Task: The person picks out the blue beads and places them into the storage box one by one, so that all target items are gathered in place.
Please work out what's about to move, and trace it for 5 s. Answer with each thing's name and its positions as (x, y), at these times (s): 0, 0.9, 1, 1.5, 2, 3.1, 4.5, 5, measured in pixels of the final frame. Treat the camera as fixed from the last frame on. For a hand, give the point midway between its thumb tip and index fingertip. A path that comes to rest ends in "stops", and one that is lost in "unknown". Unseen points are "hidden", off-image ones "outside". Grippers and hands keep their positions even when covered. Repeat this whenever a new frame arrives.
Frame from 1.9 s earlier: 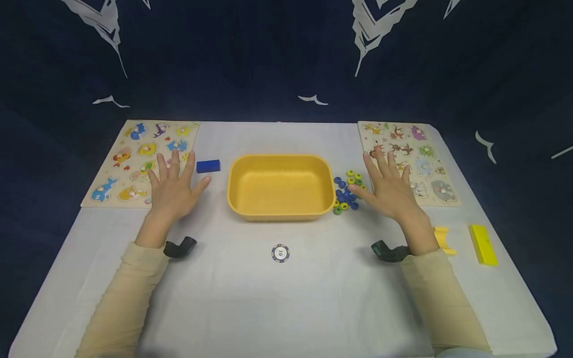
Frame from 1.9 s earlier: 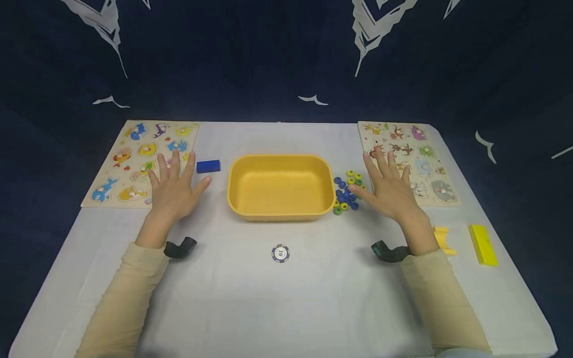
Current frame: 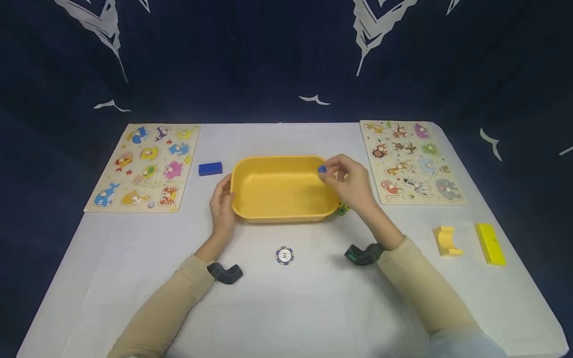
blue bead: (322, 169) (246, 192) stops
blue bead: hidden hidden hidden hidden hidden (287, 166) (249, 187) (249, 187)
right hand: (328, 173) (252, 192) (254, 188) (345, 174) (365, 195) (295, 168) (326, 177) (362, 197)

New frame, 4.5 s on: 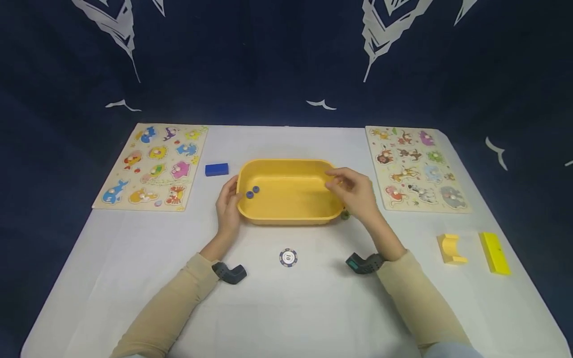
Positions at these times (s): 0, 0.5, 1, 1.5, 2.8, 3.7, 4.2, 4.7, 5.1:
blue bead: hidden hidden (355, 203) (318, 171) (259, 187) stops
blue bead: hidden hidden hidden hidden hidden (346, 204) (311, 175) (260, 193) (256, 195)
right hand: (331, 180) (367, 201) (362, 204) (327, 173) (320, 181) (354, 202) (319, 177) (268, 194) (265, 192)

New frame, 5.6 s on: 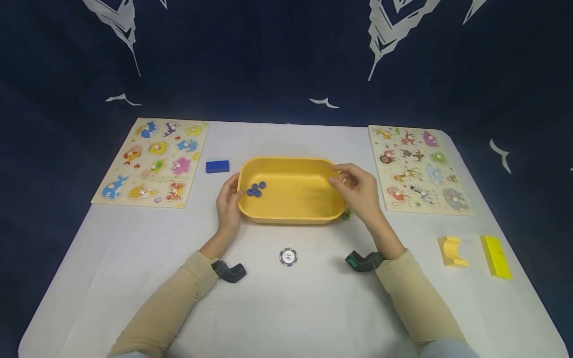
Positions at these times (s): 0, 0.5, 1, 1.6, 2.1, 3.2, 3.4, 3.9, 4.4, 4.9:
blue bead: hidden hidden (349, 194) (292, 171) (269, 185) (264, 184) stops
blue bead: hidden hidden hidden hidden hidden (353, 197) (354, 196) (359, 182) (283, 178) (267, 189)
right hand: (336, 174) (356, 191) (355, 193) (299, 171) (275, 186) (363, 191) (362, 194) (362, 184) (292, 180) (275, 191)

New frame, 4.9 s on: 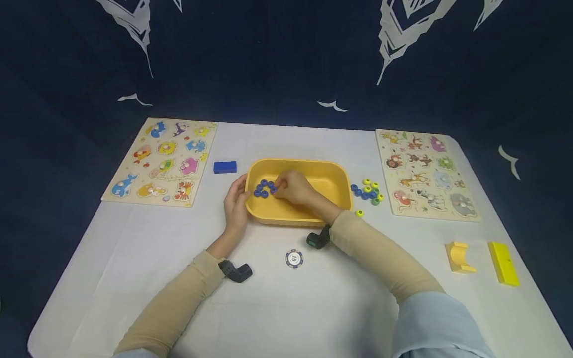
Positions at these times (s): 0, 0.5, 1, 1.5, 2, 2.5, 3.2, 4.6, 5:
blue bead: hidden hidden hidden (366, 195) (316, 173) (279, 186) (275, 189) stops
blue bead: hidden hidden hidden hidden hidden hidden hidden (345, 171) (294, 171)
right hand: (282, 192) (315, 179) (375, 189) (374, 194) (324, 175) (286, 187) (328, 178) (351, 173) (302, 173)

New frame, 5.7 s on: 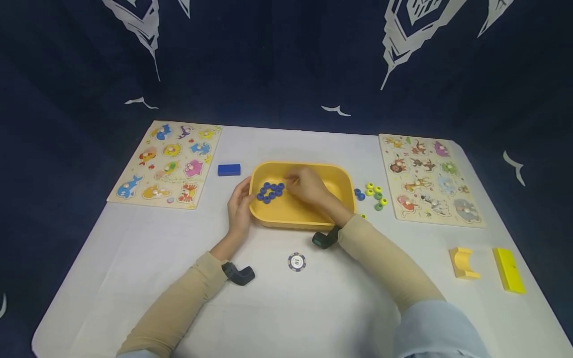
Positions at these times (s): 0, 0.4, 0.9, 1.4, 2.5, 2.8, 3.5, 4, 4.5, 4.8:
blue bead: (362, 196) (362, 196) (362, 196) (366, 190) (285, 190) stops
blue bead: (357, 192) (357, 192) (357, 192) (357, 192) (357, 192) (357, 192) (357, 192) (358, 191) (333, 178) (295, 189)
right hand: (293, 182) (337, 174) (370, 193) (372, 191) (291, 191) (296, 189) (367, 184) (364, 190) (339, 179) (303, 191)

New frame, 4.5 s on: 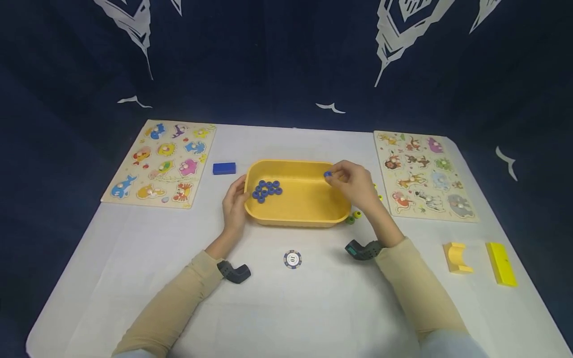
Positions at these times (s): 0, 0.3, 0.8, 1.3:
blue bead: (328, 175) (291, 187) (271, 197) (272, 198)
right hand: (334, 176) (298, 189) (279, 197) (322, 183)

